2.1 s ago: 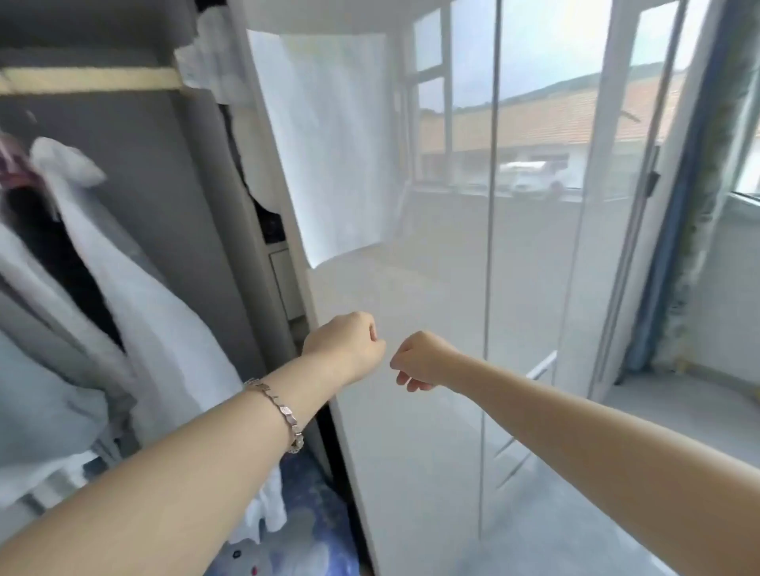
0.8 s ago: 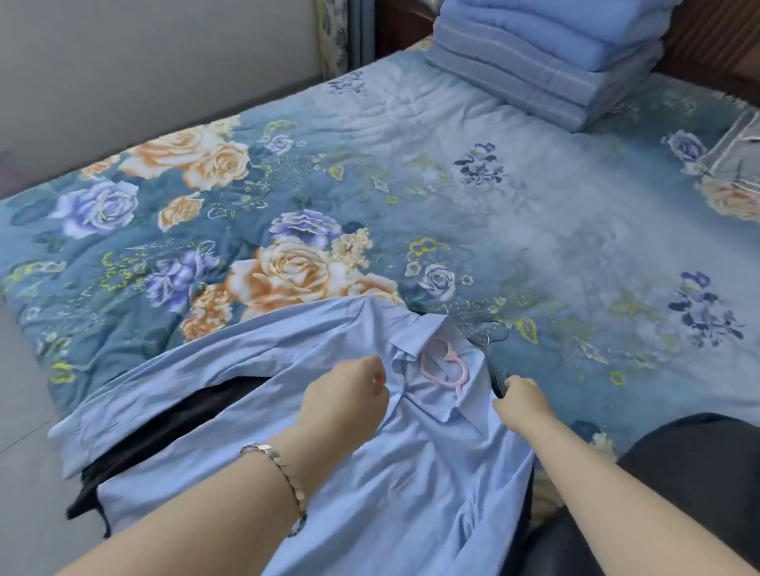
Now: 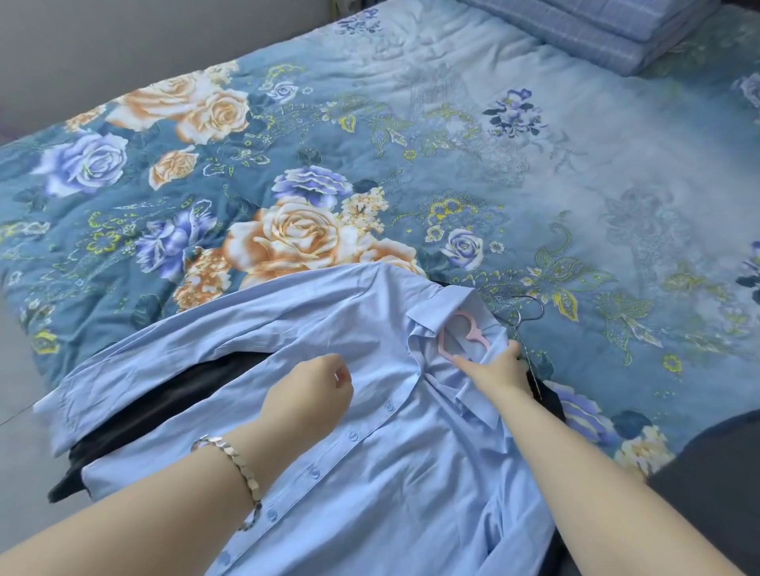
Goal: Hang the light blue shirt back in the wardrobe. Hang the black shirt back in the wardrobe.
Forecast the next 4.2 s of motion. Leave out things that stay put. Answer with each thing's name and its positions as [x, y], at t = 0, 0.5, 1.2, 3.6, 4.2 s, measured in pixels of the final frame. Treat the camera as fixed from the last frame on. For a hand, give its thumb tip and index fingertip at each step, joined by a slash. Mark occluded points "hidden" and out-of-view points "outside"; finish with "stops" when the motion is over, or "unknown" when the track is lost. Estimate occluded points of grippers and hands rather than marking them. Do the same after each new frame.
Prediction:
left hand: [334, 373]/[345, 380] [317, 367]/[330, 376] unknown
right hand: [454, 357]/[508, 349] [494, 339]/[518, 355] unknown

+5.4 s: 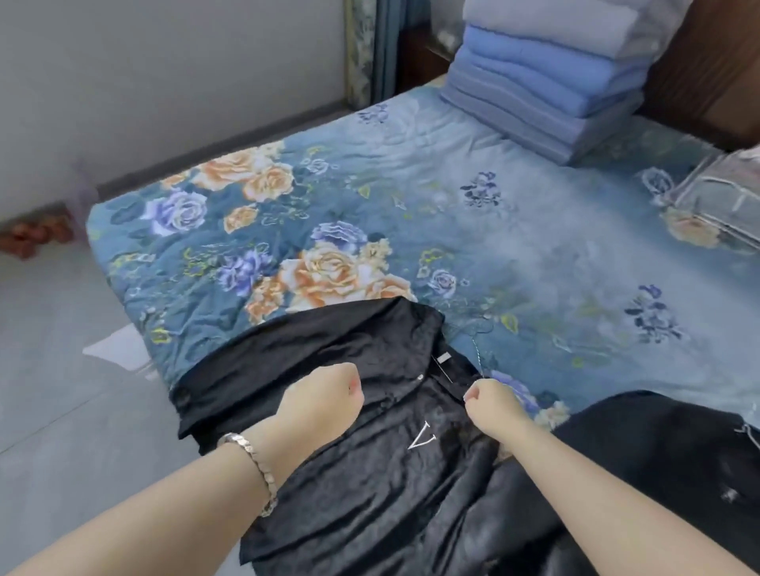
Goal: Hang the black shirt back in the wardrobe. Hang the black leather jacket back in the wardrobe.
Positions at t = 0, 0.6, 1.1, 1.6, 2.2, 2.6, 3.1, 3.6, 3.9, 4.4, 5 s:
black satin shirt with V logo: [362, 463] [381, 416] [346, 371] hidden hidden hidden hidden hidden hidden hidden hidden
left hand: [345, 377]/[342, 393] [372, 365]/[380, 371] [310, 359]/[323, 364] outside unknown
right hand: [475, 399]/[463, 398] [478, 378]/[482, 384] [413, 318]/[407, 320] outside unknown

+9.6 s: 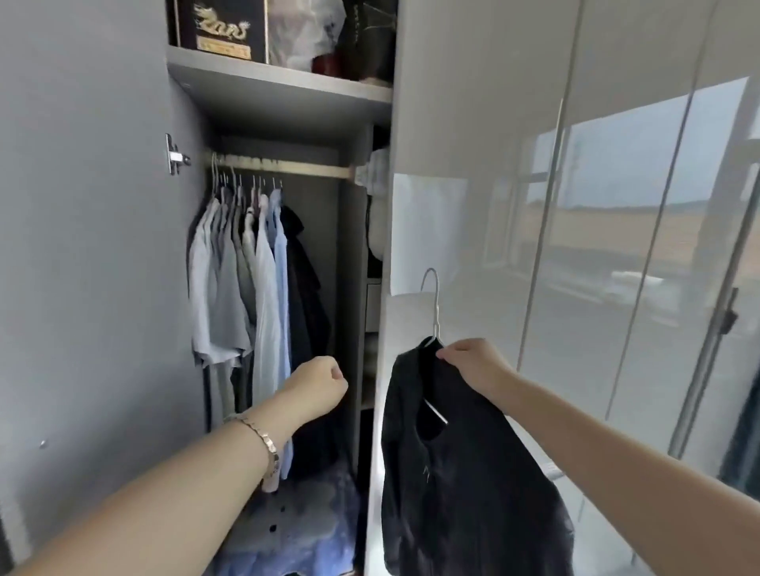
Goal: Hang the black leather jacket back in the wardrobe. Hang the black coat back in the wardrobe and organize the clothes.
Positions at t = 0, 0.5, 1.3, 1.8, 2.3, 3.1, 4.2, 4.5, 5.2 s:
black leather jacket: [469, 475] [382, 362] [305, 290] [307, 339] stops
left hand: [338, 378]/[344, 387] [274, 282]/[278, 288] [268, 218]/[274, 221] [332, 288]/[329, 296] [508, 448]/[508, 457] unknown
right hand: [441, 354]/[446, 375] [367, 269]/[364, 275] [293, 201]/[294, 214] [359, 275]/[358, 275] [602, 522]/[592, 538] unknown

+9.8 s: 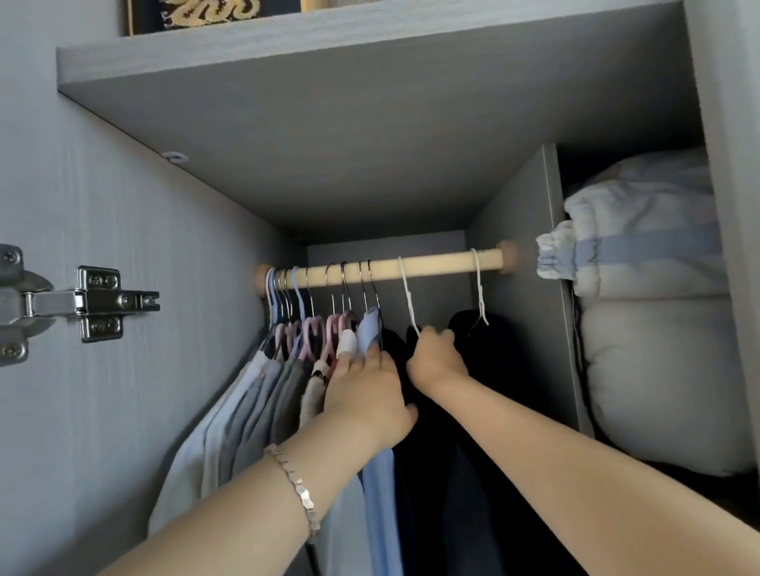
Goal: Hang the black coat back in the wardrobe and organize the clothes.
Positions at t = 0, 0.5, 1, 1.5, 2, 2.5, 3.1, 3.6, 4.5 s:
light blue shirt on pink hanger: [380, 493] [448, 482] [453, 457] [463, 388] stops
black satin shirt with V logo: [411, 487] [485, 454] [517, 467] hidden hidden hidden hidden hidden hidden
black leather jacket: [463, 487] [523, 464] [502, 387] stops
white collared shirt: [347, 523] [347, 523] [374, 471] [495, 494] stops
black top with red collar patch: hidden [335, 404] [335, 404] [365, 467] [423, 461] [448, 471] [478, 388] stops
white knit cardigan with black trim: [323, 425] [323, 425] [323, 425] [323, 425] [370, 488] [405, 483] [423, 501] stops
dark olive-grey top: [295, 510] [295, 510] [295, 510] [295, 510] [295, 510] [295, 510] [342, 456] [413, 492] [460, 516]
grey-green shirt on blue hanger: [237, 553] [237, 553] [237, 553] [237, 553] [237, 553] [237, 553] [333, 498] [374, 515] [416, 501]
grey top on black hanger: hidden [297, 487] [297, 487] [297, 487] [297, 487] [297, 487] [297, 487] [297, 487] [361, 498]
left hand: [408, 397]/[388, 354] [459, 362]/[445, 341] [365, 376]/[366, 329] [328, 346]/[317, 335] [362, 372]/[352, 384] [324, 353]/[306, 327] [311, 361]/[286, 335] [321, 353]/[317, 350] [297, 360]/[291, 343]
right hand: [419, 355]/[425, 340] [475, 319]/[471, 303] [444, 348]/[446, 352] [333, 343]/[339, 347] [419, 370]/[403, 356] [395, 352]/[398, 339] [328, 347]/[313, 372] [404, 350]/[416, 339] [391, 345]/[393, 360]

